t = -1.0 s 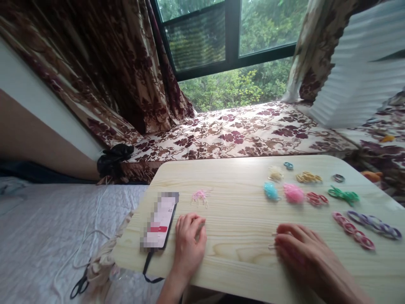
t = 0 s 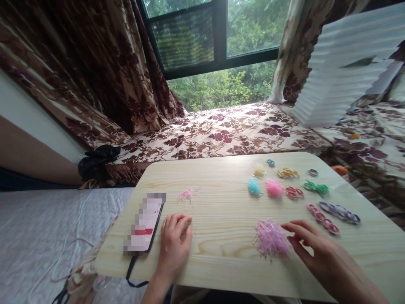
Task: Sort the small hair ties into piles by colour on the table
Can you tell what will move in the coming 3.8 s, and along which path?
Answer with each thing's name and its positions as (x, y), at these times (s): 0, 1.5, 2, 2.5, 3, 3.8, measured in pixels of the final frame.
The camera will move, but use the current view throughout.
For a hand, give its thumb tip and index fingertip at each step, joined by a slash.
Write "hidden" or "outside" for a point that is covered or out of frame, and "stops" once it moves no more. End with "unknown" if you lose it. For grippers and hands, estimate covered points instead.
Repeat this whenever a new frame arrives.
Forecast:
right hand: (288, 234)/(278, 229) (269, 225)/(266, 227) (265, 220)/(265, 226) (284, 224)/(284, 231) (283, 231)/(280, 230) (291, 231)/(288, 229)

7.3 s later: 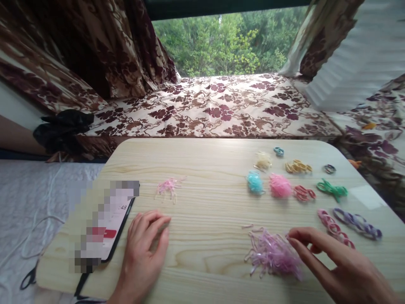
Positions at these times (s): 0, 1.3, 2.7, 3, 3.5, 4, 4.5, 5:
small pale yellow hair tie: hidden hidden (172, 197) (173, 197) (205, 193) (269, 157) hidden hidden
left hand: (163, 227)/(170, 221) (163, 227)/(170, 220) (160, 229)/(167, 216) (156, 229)/(164, 216) (159, 226)/(166, 215) (160, 224)/(167, 216) (148, 227)/(157, 215) (144, 228)/(150, 214)
right hand: (291, 243)/(290, 240) (289, 236)/(292, 247) (186, 195)/(184, 202) (179, 194)/(181, 201) (207, 191)/(212, 201) (269, 153)/(272, 161) (196, 215)/(185, 205) (184, 201)/(165, 198)

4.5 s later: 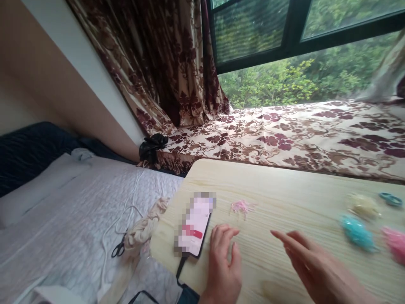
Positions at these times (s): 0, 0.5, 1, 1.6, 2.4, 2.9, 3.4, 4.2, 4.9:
clump of light pink hair ties: (240, 207) (240, 207) (240, 207) (240, 207) (240, 207) (240, 207) (240, 207) (240, 207) (251, 216)
small pale yellow hair tie: (244, 216) (240, 219) (259, 233) (262, 231) (379, 206) hidden hidden hidden hidden
left hand: (232, 243)/(241, 234) (229, 243)/(237, 230) (231, 243)/(236, 229) (231, 243)/(238, 231) (238, 246)/(245, 240) (237, 247)/(245, 241) (238, 249)/(247, 242) stops
right hand: (287, 248)/(269, 233) (262, 229)/(240, 220) (278, 238)/(264, 240) (268, 227)/(272, 242) (368, 201)/(377, 202) (392, 228)/(354, 215) (346, 224)/(326, 211) (255, 202)/(252, 208) (262, 207)/(256, 212)

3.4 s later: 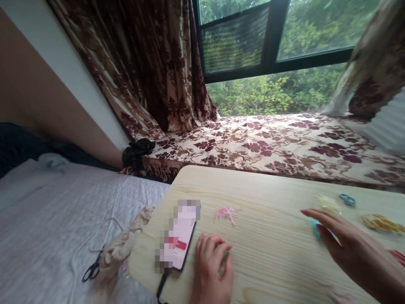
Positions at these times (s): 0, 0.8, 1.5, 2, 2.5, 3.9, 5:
clump of light pink hair ties: (225, 213) (225, 213) (233, 222) (235, 225) stops
right hand: (309, 223)/(294, 212) (236, 208)/(234, 213) (242, 212)/(237, 217) (241, 209)/(244, 218) (254, 214)/(253, 217) (248, 222)/(252, 232) (261, 220)/(262, 231)

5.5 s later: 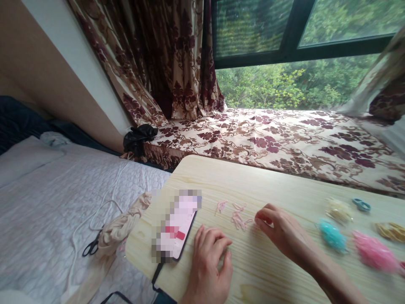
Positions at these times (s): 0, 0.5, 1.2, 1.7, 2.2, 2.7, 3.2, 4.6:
small pink hair tie: (252, 221) (256, 223) (388, 257) outside hidden hidden hidden hidden
small pink hair tie: hidden hidden hidden hidden (222, 204) (222, 204) (224, 202) outside
right hand: (257, 217)/(258, 228) (258, 218)/(261, 229) (384, 253)/(381, 264) outside/(400, 261) (288, 247)/(279, 240) (237, 207)/(230, 207) (228, 198)/(228, 201) outside

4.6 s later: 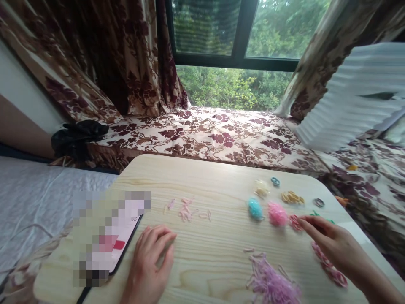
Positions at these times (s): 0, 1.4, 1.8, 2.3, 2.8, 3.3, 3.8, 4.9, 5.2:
small pink hair tie: hidden (187, 199) (189, 197) (197, 199) (198, 198) (201, 195) (198, 203) (290, 209) hidden
right hand: (297, 219)/(296, 224) (189, 198)/(188, 202) (189, 195)/(189, 201) (198, 198)/(199, 205) (199, 199)/(197, 202) (203, 197)/(199, 197) (196, 199)/(201, 209) (297, 209)/(291, 212) (242, 232)/(236, 225)

